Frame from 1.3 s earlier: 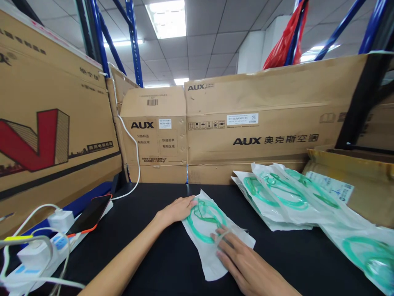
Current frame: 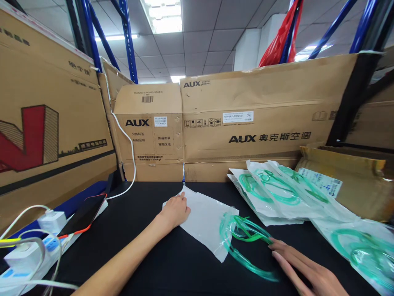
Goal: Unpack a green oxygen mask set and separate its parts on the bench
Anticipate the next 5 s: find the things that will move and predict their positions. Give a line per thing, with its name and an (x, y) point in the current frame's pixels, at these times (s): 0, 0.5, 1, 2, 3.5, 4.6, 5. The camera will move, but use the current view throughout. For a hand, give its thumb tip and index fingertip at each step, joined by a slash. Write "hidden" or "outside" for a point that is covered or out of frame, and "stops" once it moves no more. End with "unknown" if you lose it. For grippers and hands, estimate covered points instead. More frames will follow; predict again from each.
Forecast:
white packaging pouch: (203, 220) (206, 218) (205, 200) (217, 194) (210, 191) stops
coiled green tubing: (251, 249) (264, 252) (262, 253) (242, 256) (214, 264) stops
clear green oxygen mask: (239, 228) (248, 229) (246, 228) (225, 234) (209, 251) (207, 249) (205, 249)
green elastic strap: (249, 234) (261, 236) (260, 236) (239, 239) (212, 262) stops
left hand: (192, 208)/(188, 201) (205, 209)/(194, 194) (206, 201)/(203, 188) (223, 191)/(221, 184) (208, 228)/(211, 241) (204, 242)/(207, 248) (207, 241)/(208, 248)
right hand: (284, 269)/(268, 251) (285, 256)/(278, 251) (283, 253)/(281, 254) (259, 254)/(252, 246) (215, 237)/(212, 239) (222, 238)/(215, 249) (221, 238)/(216, 250)

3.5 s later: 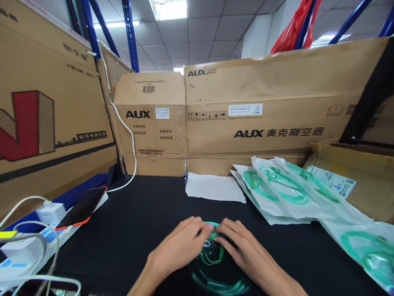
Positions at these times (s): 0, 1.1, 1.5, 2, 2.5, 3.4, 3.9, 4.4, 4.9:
coiled green tubing: (215, 261) (218, 262) (217, 263) (215, 259) (211, 258) (213, 260) (213, 260) (217, 259) (203, 256)
clear green oxygen mask: (210, 247) (208, 245) (205, 244) (181, 238) (151, 221) (210, 208) (215, 212) (253, 199) (250, 202)
green elastic strap: (212, 257) (212, 259) (213, 259) (202, 243) (163, 254) (197, 239) (212, 227) (243, 228) (238, 227)
left hand: (211, 226)/(213, 238) (206, 239)/(209, 245) (209, 238)/(210, 245) (191, 218)/(189, 224) (159, 202)/(159, 212) (196, 201)/(194, 209) (210, 219)/(210, 223) (221, 234)/(216, 224) (197, 229)/(194, 226)
right hand: (218, 234)/(214, 236) (224, 235)/(217, 246) (224, 236)/(218, 248) (217, 233)/(212, 236) (222, 229)/(214, 225) (207, 206)/(205, 203) (209, 212)/(209, 202) (259, 187)/(251, 186) (255, 189)/(247, 188)

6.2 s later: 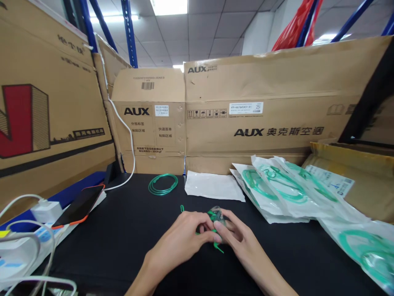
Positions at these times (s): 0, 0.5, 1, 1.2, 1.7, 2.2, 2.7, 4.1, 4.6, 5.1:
clear green oxygen mask: (217, 219) (235, 228) (226, 235) (230, 234) (227, 237) (232, 230) (230, 235) (233, 241) (233, 238) (230, 238)
green elastic strap: (214, 237) (203, 222) (208, 243) (207, 237) (204, 233) (204, 234) (203, 238) (196, 214) stops
left hand: (221, 235)/(218, 240) (188, 226)/(183, 237) (219, 231)/(216, 239) (211, 231)/(206, 239) (214, 235)/(212, 241) (205, 236)/(200, 246) (211, 221)/(210, 234) (226, 231)/(223, 226) (229, 233)/(231, 238) (229, 232)/(230, 239)
right hand: (215, 221)/(212, 213) (235, 218)/(229, 216) (223, 235)/(218, 220) (226, 229)/(222, 219) (224, 235)/(218, 219) (236, 222)/(233, 216) (221, 239)/(224, 223) (229, 234)/(224, 222) (229, 232)/(224, 218) (229, 232)/(223, 218)

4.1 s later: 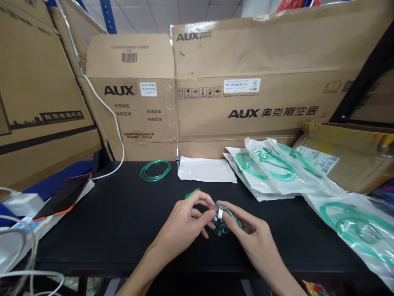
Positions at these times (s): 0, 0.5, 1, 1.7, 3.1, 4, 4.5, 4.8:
clear green oxygen mask: (225, 220) (225, 217) (222, 217) (225, 223) (222, 216) (218, 212) stops
green elastic strap: (190, 196) (190, 196) (190, 196) (190, 196) (190, 196) (190, 196) (190, 196) (193, 211)
metal nose clip: (220, 213) (220, 209) (218, 211) (220, 215) (203, 210) (110, 230) stops
left hand: (218, 211)/(216, 207) (221, 212)/(223, 217) (221, 212)/(222, 217) (224, 219)/(224, 205) (210, 219)/(216, 205) (115, 238)/(118, 221) (164, 222)/(172, 208) (191, 219)/(192, 216)
right hand: (221, 213)/(217, 203) (221, 211)/(217, 199) (221, 212)/(215, 199) (221, 213)/(214, 208) (216, 220)/(216, 206) (216, 215)/(216, 204) (215, 218)/(215, 205) (214, 219)/(215, 205)

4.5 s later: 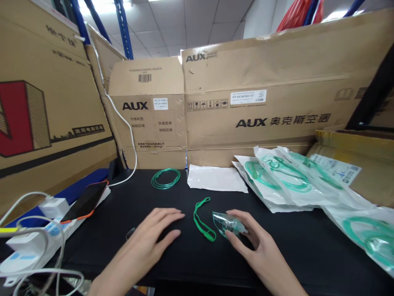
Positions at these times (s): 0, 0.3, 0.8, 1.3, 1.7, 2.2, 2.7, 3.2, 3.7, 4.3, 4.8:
clear green oxygen mask: (228, 224) (227, 224) (207, 211) (207, 212) (209, 205) stops
green elastic strap: (202, 220) (204, 221) (193, 218) (191, 218) (176, 216) (171, 222) (167, 231) (172, 221) (165, 209) (167, 210) (167, 214)
left hand: (176, 231)/(183, 217) (202, 229)/(203, 226) (192, 225)/(193, 219) (191, 223)/(191, 222) (172, 221)/(170, 224) (167, 231)/(167, 230) (161, 230)/(163, 223) (166, 224)/(167, 222) (161, 211)/(162, 208) (165, 215)/(162, 215) (160, 220)/(160, 220)
right hand: (227, 229)/(226, 215) (225, 229)/(225, 216) (209, 217)/(207, 207) (207, 217)/(205, 208) (209, 207)/(208, 198) (210, 209)/(207, 198) (210, 204)/(208, 196) (211, 205)/(208, 197) stops

